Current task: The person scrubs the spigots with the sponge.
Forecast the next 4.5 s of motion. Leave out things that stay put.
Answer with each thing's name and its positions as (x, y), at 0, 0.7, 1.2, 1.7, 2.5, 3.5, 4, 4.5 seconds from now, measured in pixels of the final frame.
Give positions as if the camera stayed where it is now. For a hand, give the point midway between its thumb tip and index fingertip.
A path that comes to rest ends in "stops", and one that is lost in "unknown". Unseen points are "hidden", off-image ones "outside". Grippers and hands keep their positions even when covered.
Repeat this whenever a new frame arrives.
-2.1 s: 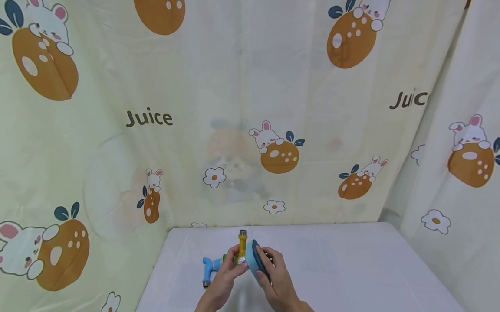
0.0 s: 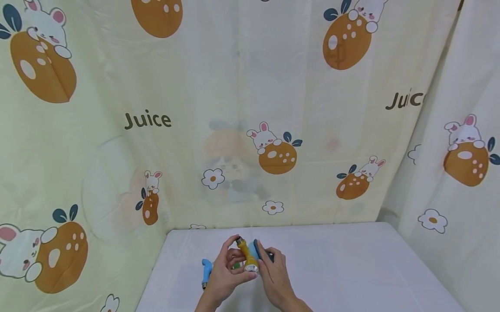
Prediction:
yellow spigot: (247, 254) (236, 249) (234, 251) (236, 251) (243, 247) (251, 252) (244, 254) (243, 269)
left hand: (255, 247) (242, 241) (242, 241) (244, 243) (251, 244) (260, 251) (249, 245) (258, 260)
right hand: (266, 246) (271, 249) (260, 257) (265, 255) (264, 246) (269, 241) (269, 242) (262, 245)

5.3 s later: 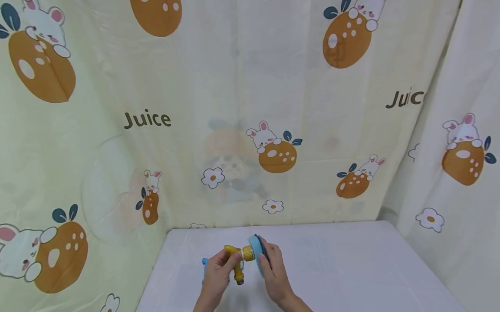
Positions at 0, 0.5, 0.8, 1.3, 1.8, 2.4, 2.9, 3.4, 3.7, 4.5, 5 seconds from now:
yellow spigot: (240, 259) (240, 261) (241, 264) (242, 264) (244, 267) (244, 269) (246, 275) (242, 290) (237, 297) stops
left hand: (249, 247) (249, 248) (249, 248) (258, 255) (256, 257) (256, 259) (258, 261) (252, 286) (247, 294) (248, 258) (254, 263)

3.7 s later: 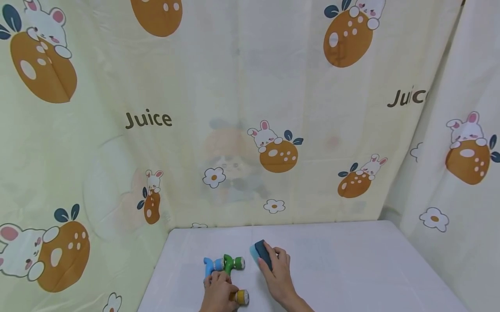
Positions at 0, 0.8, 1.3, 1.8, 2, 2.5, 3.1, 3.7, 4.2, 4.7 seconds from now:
green spigot: (232, 263) (235, 263) (239, 263) (241, 260) (242, 254) (246, 249) (249, 254) (250, 258) (249, 258) (247, 270)
left hand: (249, 294) (249, 257) (255, 263) (255, 260) (254, 248) (255, 242) (257, 248) (259, 251) stops

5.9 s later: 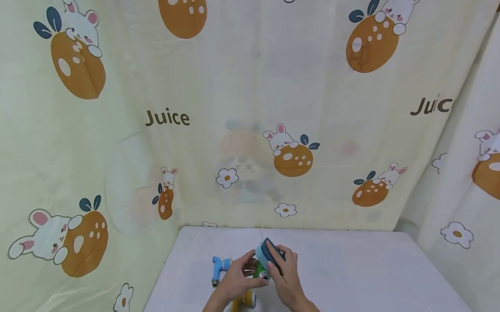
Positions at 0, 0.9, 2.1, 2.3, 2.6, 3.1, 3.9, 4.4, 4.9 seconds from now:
green spigot: (262, 270) (265, 275) (256, 259) (261, 263) (263, 264) (266, 266) (256, 259) (253, 257) (259, 262)
left hand: (272, 258) (281, 265) (266, 251) (270, 254) (273, 255) (274, 258) (265, 254) (263, 252) (268, 257)

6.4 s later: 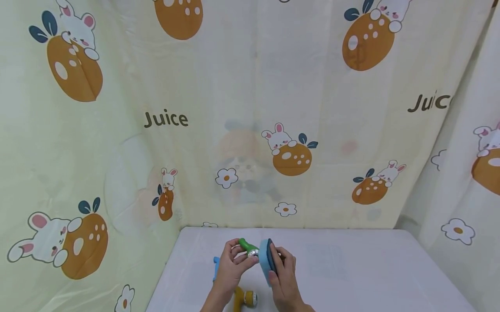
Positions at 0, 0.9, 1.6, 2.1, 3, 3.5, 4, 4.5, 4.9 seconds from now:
green spigot: (248, 249) (247, 251) (248, 252) (257, 255) (270, 263) (259, 248) (262, 251) (262, 251) (258, 250)
right hand: (278, 252) (266, 254) (272, 255) (277, 244) (275, 250) (284, 243) (280, 246) stops

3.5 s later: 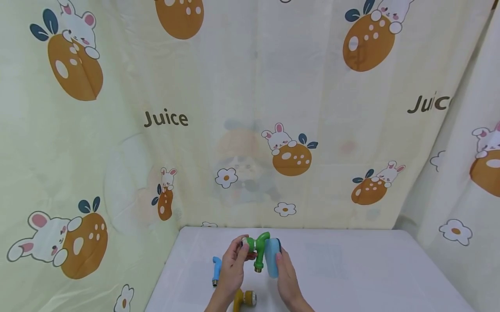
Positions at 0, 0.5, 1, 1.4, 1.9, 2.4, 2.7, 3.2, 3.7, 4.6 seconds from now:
green spigot: (259, 248) (261, 251) (262, 251) (258, 250) (256, 250) (262, 256) (259, 252) (253, 245) (252, 246) (254, 257)
left hand: (257, 236) (259, 239) (259, 239) (254, 235) (261, 240) (267, 246) (268, 245) (259, 239) (257, 240) (268, 251)
right hand: (284, 243) (280, 246) (281, 246) (278, 246) (275, 248) (279, 243) (285, 242) (281, 240) (281, 240) (276, 241)

